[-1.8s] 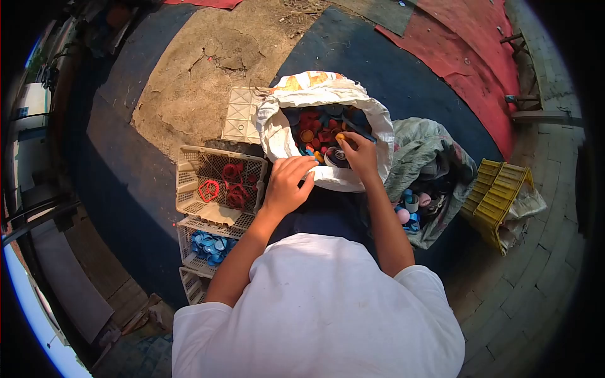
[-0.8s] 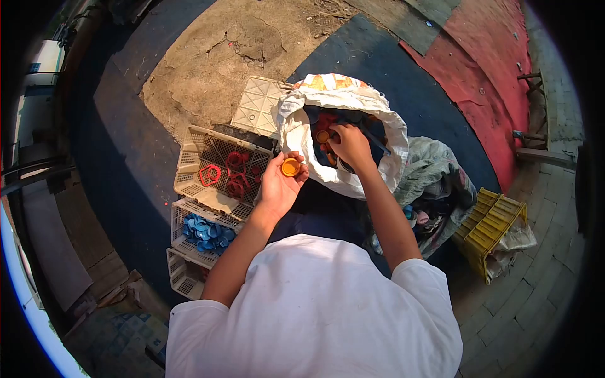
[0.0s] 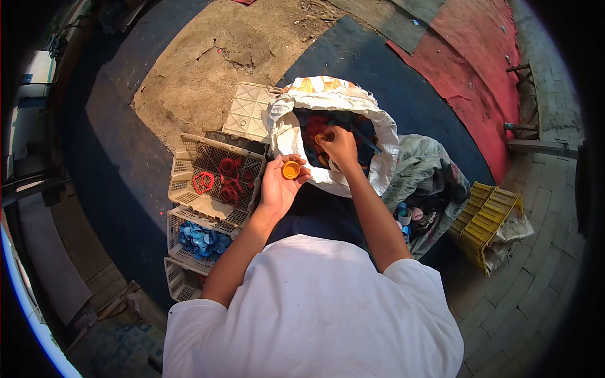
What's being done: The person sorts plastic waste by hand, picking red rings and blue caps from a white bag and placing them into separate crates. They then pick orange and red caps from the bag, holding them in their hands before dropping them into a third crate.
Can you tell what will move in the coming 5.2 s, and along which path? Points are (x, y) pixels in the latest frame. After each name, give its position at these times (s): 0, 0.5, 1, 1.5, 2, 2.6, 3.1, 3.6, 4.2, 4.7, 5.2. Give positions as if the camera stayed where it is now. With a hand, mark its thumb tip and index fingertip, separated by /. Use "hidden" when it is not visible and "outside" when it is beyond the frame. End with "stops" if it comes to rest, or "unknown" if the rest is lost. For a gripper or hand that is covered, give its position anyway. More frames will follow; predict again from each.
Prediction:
handful of orange and red caps: (291, 170) (294, 168) (279, 171) (275, 174) (275, 176) (280, 173) (277, 173) (279, 175) (291, 169) (290, 165) (280, 169)
left hand: (278, 156)/(297, 158) (279, 149)/(301, 149) (267, 158)/(275, 158) (261, 162)/(269, 162) (262, 163)/(271, 163) (266, 159)/(278, 157) (263, 160)/(274, 156) (263, 161)/(275, 157) (276, 155)/(290, 149) (273, 150)/(286, 147) (265, 154)/(279, 150)
right hand: (321, 138)/(327, 136) (296, 168)/(298, 159) (319, 138)/(317, 131) (310, 128)/(312, 121) (316, 130)/(315, 126) (342, 135)/(340, 135) (321, 142)/(319, 135) (315, 138)/(314, 136) (326, 138)/(327, 133) (316, 164)/(315, 156) (336, 134)/(343, 133)

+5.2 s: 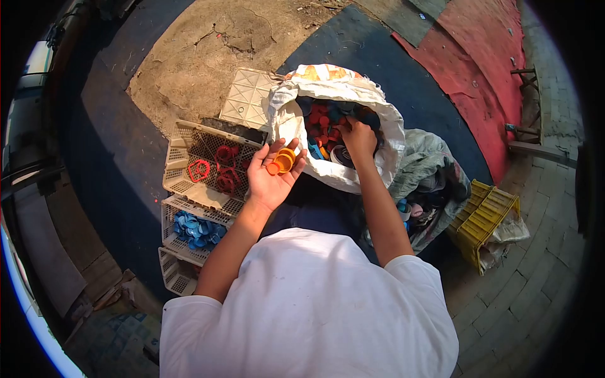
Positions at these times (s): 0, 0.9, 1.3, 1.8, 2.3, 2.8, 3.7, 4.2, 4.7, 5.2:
handful of orange and red caps: (282, 163) (276, 167) (284, 167) (291, 167) (290, 166) (283, 173) (276, 174) (288, 174) stops
left hand: (266, 146)/(281, 142) (262, 151)/(277, 146) (270, 149)/(288, 145) (279, 147)/(299, 144) (272, 147)/(293, 146) (265, 153)/(284, 154) (257, 156)/(275, 154) (272, 153)/(289, 152) stops
right hand: (340, 126)/(348, 125) (335, 130)/(343, 131) (340, 137)/(343, 137) (303, 168)/(308, 160) (296, 185)/(293, 170) (342, 134)/(344, 131) (338, 128)/(341, 127) (302, 202)/(295, 184) (322, 141)/(328, 141) (322, 142)/(328, 140)

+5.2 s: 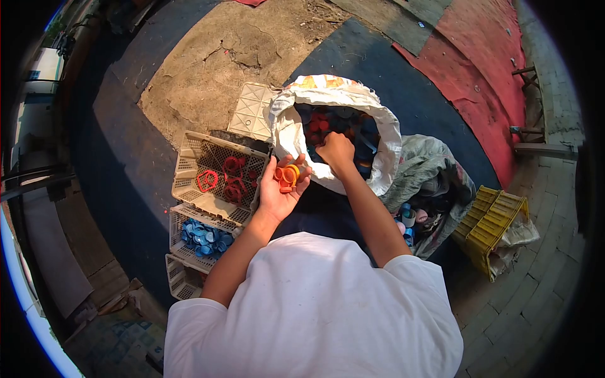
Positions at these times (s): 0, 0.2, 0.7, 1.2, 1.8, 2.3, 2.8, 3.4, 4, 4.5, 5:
handful of orange and red caps: (286, 177) (288, 175) (290, 167) (298, 162) (300, 153) (275, 172) (251, 196) (217, 275) (216, 290) (215, 282) (209, 282)
left hand: (272, 158)/(289, 157) (273, 157)/(290, 156) (272, 148)/(288, 144) (278, 144)/(292, 137) (268, 141)/(285, 129) (234, 173)/(246, 158) (200, 225)/(202, 212) (190, 316)/(187, 311) (195, 327)/(192, 320) (195, 318)/(193, 310) (193, 319)/(193, 309)
right hand: (321, 148)/(328, 146) (325, 144)/(331, 143) (337, 153)/(336, 143) (321, 169)/(317, 152) (324, 133)/(300, 123) (277, 152)/(256, 142) (225, 199)/(213, 193) (190, 299)/(187, 302) (191, 310)/(193, 307) (191, 300)/(195, 299) (189, 301)/(197, 294)

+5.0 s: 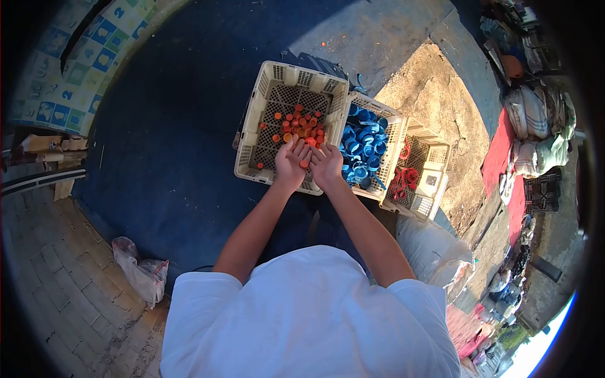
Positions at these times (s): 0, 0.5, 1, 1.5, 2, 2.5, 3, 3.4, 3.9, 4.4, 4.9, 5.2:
blue plastic cap: hidden hidden hidden hidden hidden hidden (438, 299) (460, 298) (465, 283) stops
left hand: (289, 140)/(298, 136) (287, 136)/(294, 132) (298, 151)/(307, 149) (373, 172)/(382, 176) (423, 222)/(426, 221) (463, 275)/(462, 276) (466, 282)/(463, 286) (466, 291)/(460, 294) (474, 279)/(468, 285) (474, 275)/(468, 282) stops
right hand: (329, 143)/(320, 143) (325, 148)/(317, 150) (335, 168)/(323, 166) (429, 245)/(425, 237) (426, 296)/(425, 290) (434, 299)/(436, 297) (439, 298)/(439, 298) (458, 301)/(459, 300) (438, 290)/(438, 293) stops

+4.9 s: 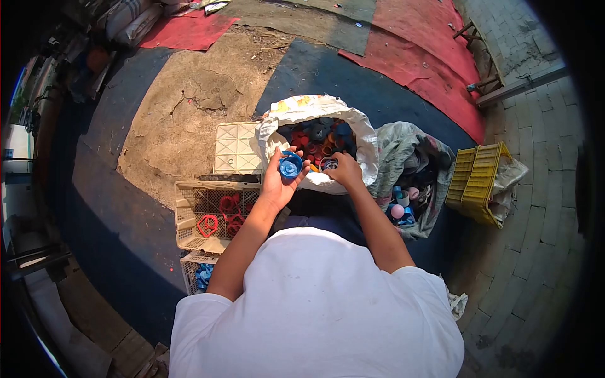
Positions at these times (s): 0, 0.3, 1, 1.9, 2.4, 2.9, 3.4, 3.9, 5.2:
dark blue lid with white logo: (329, 164) (332, 163) (290, 161) (280, 159) (279, 157) (280, 155) (280, 153) (285, 150) (219, 272)
bunch of blue caps: hidden hidden hidden hidden (341, 143) (287, 153) (267, 160) (274, 158) (228, 280)
left hand: (276, 148)/(294, 148) (274, 151)/(290, 149) (266, 146)/(288, 138) (264, 148)/(280, 138) (264, 144)/(278, 139) (266, 139)/(286, 133) (253, 141)/(271, 129) (260, 140)/(276, 128) (205, 285)/(200, 264)
right hand: (326, 172)/(334, 159) (330, 167)/(337, 155) (290, 176)/(287, 148) (338, 139)/(339, 129) (335, 142)/(343, 139) (289, 169)/(296, 156) (295, 151)/(297, 147) (312, 129)/(304, 120) (224, 251)/(212, 248)

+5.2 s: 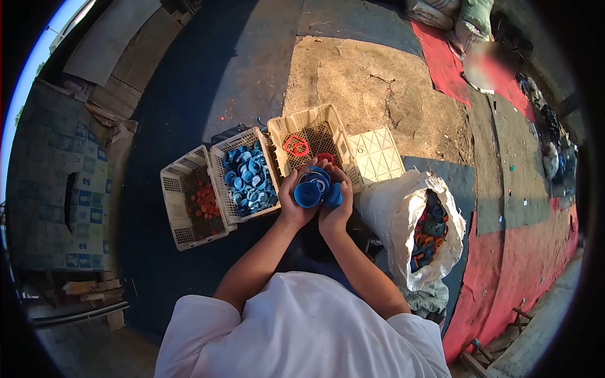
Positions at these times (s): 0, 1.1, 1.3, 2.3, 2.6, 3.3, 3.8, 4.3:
dark blue lid with white logo: (317, 182) (229, 189) (224, 189) hidden hidden hidden hidden hidden
bunch of blue caps: (308, 194) (222, 189) (228, 182) hidden hidden hidden hidden hidden
left hand: (293, 170)/(316, 159) (209, 181)/(221, 177) (212, 180)/(225, 177) (221, 187)/(231, 187) (250, 187)/(259, 189) (394, 217)/(401, 226) (431, 229)/(432, 230) (410, 241)/(412, 236)
right hand: (345, 183)/(336, 168) (234, 179)/(232, 179) (238, 179)/(235, 180) (253, 192)/(250, 191) (293, 211)/(288, 206) (417, 265)/(415, 261) (418, 250)/(420, 248) (410, 236)/(414, 240)

